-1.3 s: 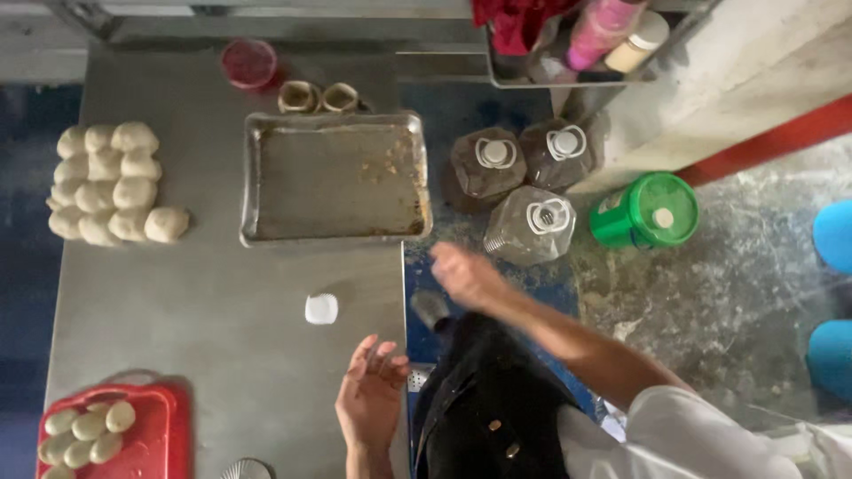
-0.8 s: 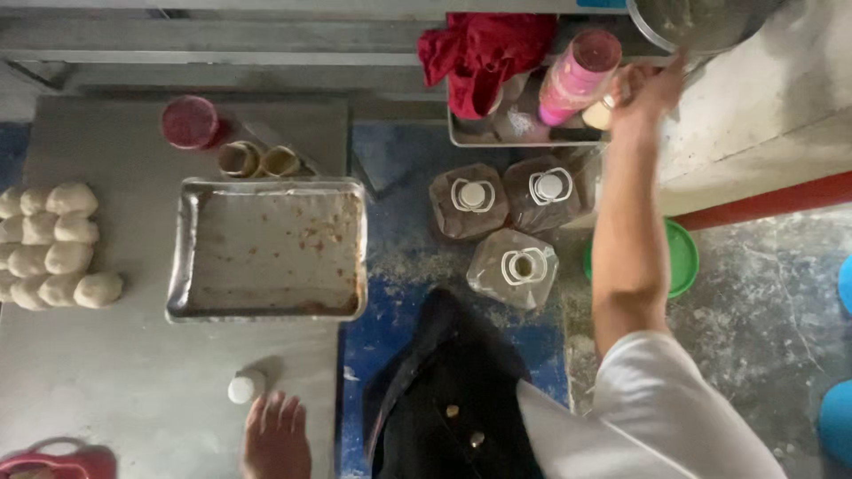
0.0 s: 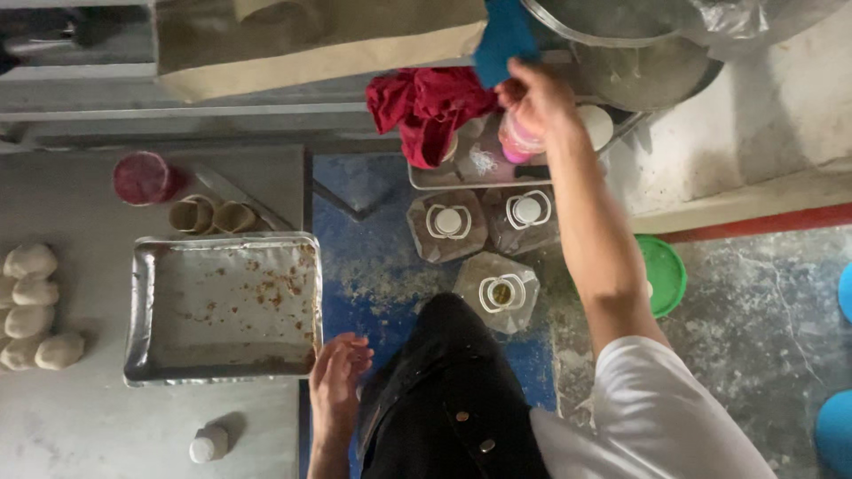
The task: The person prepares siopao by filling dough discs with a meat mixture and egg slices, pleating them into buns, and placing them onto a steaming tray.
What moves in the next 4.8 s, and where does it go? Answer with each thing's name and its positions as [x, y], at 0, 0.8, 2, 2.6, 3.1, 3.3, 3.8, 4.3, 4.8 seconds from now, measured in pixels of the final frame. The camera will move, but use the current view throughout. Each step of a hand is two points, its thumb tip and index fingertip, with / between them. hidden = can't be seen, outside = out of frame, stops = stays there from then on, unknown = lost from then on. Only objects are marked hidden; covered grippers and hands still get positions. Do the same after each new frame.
blue plastic dough scraper: [505, 43] [564, 113] [574, 182] outside outside outside outside outside outside
left hand: [339, 346]/[354, 336] [509, 116]/[499, 97] [440, 230]/[445, 216] outside outside outside outside outside outside
right hand: [513, 60]/[511, 67] [594, 157]/[587, 123] [611, 188]/[592, 161] outside outside outside outside outside outside

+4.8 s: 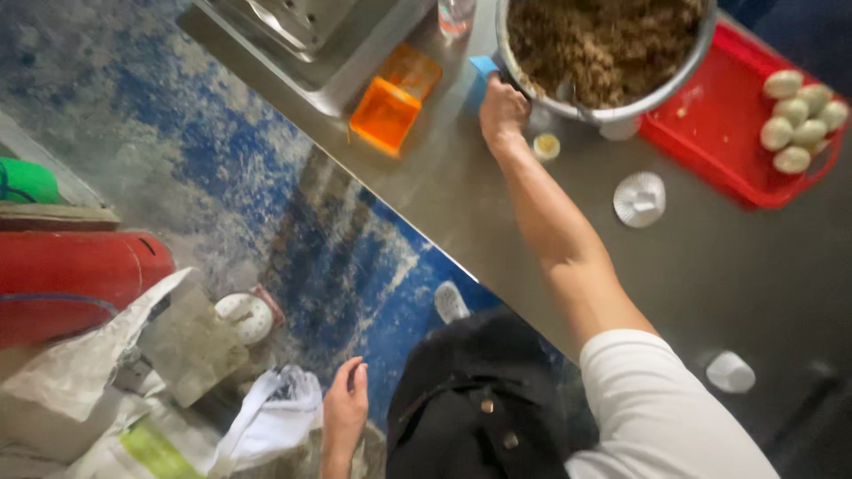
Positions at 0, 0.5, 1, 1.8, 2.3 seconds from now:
blue plastic dough scraper: [483, 72] [539, 240] [835, 300] stops
white dough ball: outside outside outside outside [703, 331]
left hand: [361, 366]/[358, 357] [441, 279]/[440, 270] [659, 319]/[659, 305] outside [723, 322]/[728, 285]
right hand: [495, 98]/[493, 84] [552, 255]/[561, 244] outside outside outside

